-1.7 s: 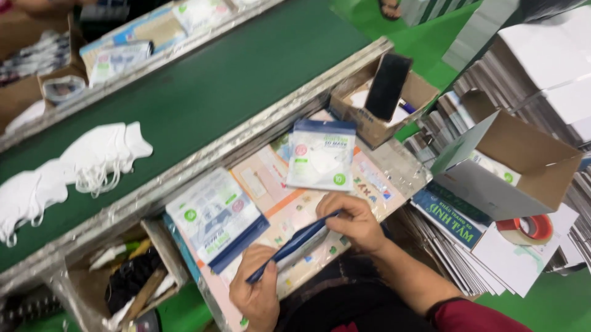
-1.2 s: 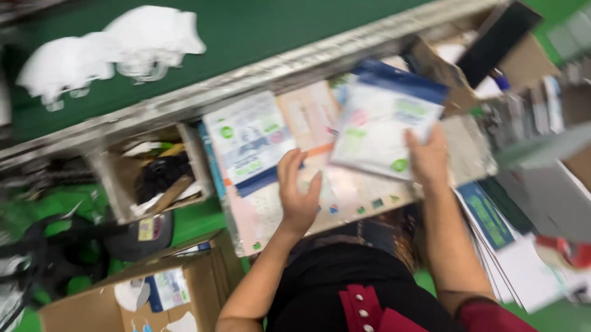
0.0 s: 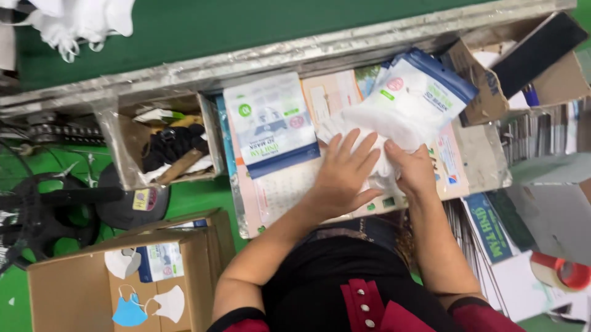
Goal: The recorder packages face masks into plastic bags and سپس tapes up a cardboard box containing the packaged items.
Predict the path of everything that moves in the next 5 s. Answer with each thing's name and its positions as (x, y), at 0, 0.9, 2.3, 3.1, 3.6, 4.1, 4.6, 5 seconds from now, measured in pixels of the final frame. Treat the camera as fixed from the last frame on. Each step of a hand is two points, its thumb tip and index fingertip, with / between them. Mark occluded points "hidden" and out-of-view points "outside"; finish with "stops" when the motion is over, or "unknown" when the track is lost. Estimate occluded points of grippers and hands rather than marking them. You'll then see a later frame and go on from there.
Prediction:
mask bag with blue zip top: (272, 124) (272, 124) (332, 150) (333, 131) (342, 184) (340, 203) (409, 123) (391, 103)
stack of white face masks: (371, 136) (354, 165) (324, 184) (315, 152) hidden hidden hidden hidden
stack of white face masks: (78, 18) (78, 18) (78, 18) (78, 18) (78, 18) (78, 18) (78, 18) outside
left hand: (370, 171)/(375, 140) (351, 173)/(343, 148) (354, 194)/(348, 197) (351, 168)/(345, 150) (352, 220)/(339, 202) (321, 211)/(321, 206) (332, 103)/(325, 61) outside
right hand: (386, 145)/(388, 126) (364, 170)/(362, 150) (385, 151)/(389, 140) (363, 168)/(367, 153) (361, 197)/(352, 188) (376, 192)/(375, 191) (428, 125)/(431, 113) (471, 132)/(500, 110)

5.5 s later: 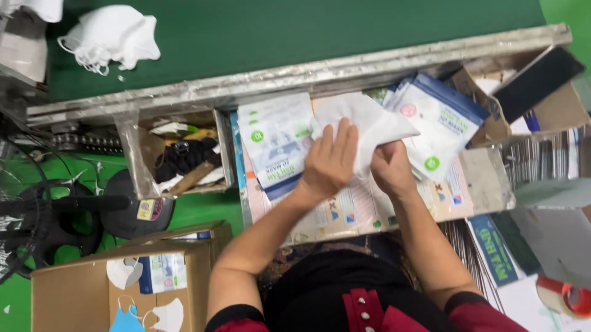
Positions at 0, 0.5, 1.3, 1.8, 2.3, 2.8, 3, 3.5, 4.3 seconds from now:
mask bag with blue zip top: (279, 146) (279, 146) (279, 146) (272, 147) (315, 152) (328, 145) (310, 133) (323, 140) (381, 198)
stack of white face masks: (365, 124) (339, 182) (317, 176) (334, 188) (327, 191) (321, 186) (292, 163) (308, 161) hidden
left hand: (345, 141)/(349, 122) (337, 189)/(336, 160) (327, 189)/(319, 170) (275, 191)/(275, 187) (309, 170)/(303, 183) (316, 198)/(306, 178) (322, 174)/(315, 158) (337, 174)/(329, 157) (345, 205)/(342, 194)
right hand: (376, 160)/(377, 119) (356, 191)/(349, 166) (339, 190)/(336, 167) (383, 171)/(373, 163) (353, 169)/(352, 160) (364, 159)/(372, 142) (347, 180)/(344, 163) (351, 189)/(346, 170) (420, 198)/(428, 183)

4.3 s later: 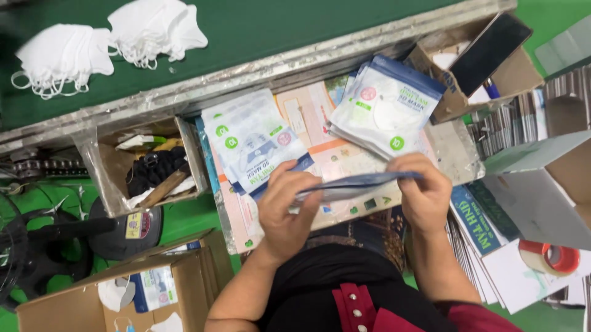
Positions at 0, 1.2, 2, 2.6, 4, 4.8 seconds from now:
mask bag with blue zip top: (358, 184) (388, 116) outside (577, 212) hidden hidden
pile of filled mask bags: (382, 109) (380, 118) outside (563, 213) hidden hidden
white and blue cardboard mask box: (540, 189) (540, 189) (540, 189) (540, 189) (542, 223) (531, 214)
left hand: (324, 195)/(319, 184) (372, 117)/(339, 78) (382, 199)/(370, 139) (380, 192)/(380, 154) (516, 225)/(513, 219) (524, 216)/(559, 221)
right hand: (398, 179)/(404, 163) (396, 130)/(396, 119) (546, 237)/(566, 221) (566, 218)/(570, 205) (574, 260)/outside (558, 257)/(545, 246)

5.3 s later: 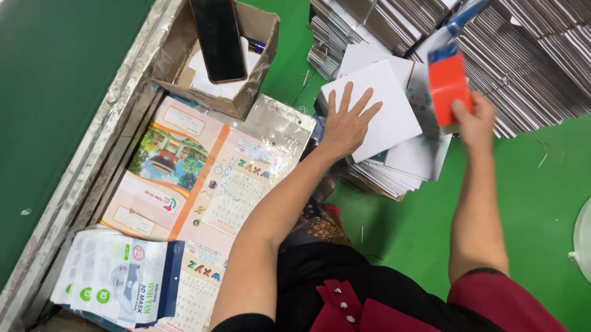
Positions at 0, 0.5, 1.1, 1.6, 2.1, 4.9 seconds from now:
white and blue cardboard mask box: (371, 111) (359, 125) (353, 130) (360, 121) (365, 115) hidden
orange tape dispenser: (448, 85) (392, 117) (385, 122) (389, 146) (402, 158) (443, 173)
left hand: (361, 123)/(378, 103) (342, 79)/(343, 70) (368, 71)/(368, 78) (350, 78)/(341, 71) (361, 80)/(348, 76) (340, 121)/(326, 67)
right hand: (457, 102)/(455, 96) (419, 139)/(410, 119) (410, 146)/(400, 132) (411, 146)/(404, 150) (425, 170)/(417, 169) (583, 122)/(586, 127)

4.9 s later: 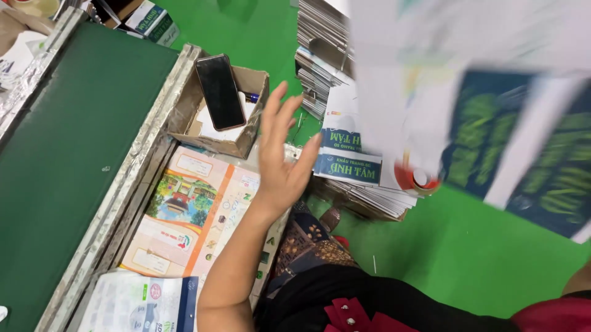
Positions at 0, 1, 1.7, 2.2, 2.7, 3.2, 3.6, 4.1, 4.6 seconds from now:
orange tape dispenser: (416, 179) (416, 179) (416, 179) (416, 179) (416, 179) (419, 163) (441, 105) (384, 133) (371, 136)
white and blue cardboard mask box: (476, 115) (394, 138) (388, 119) (384, 133) (370, 127) (375, 132) (368, 131) (357, 143) (354, 152)
left hand: (316, 135)/(298, 94) (345, 132)/(340, 75) (379, 138)/(390, 115) (385, 111)/(384, 104) (374, 133)/(367, 98) (373, 137)/(372, 111) (372, 131)/(375, 113) (341, 82)/(350, 93) (355, 97)/(361, 98)
right hand: (519, 116)/(526, 121) (460, 114)/(458, 131) (431, 99)/(438, 91) (414, 128)/(412, 128) (403, 138)/(420, 117) (421, 176)/(426, 170) (483, 148)/(474, 116) (436, 155)/(419, 138) (429, 151)/(410, 132)

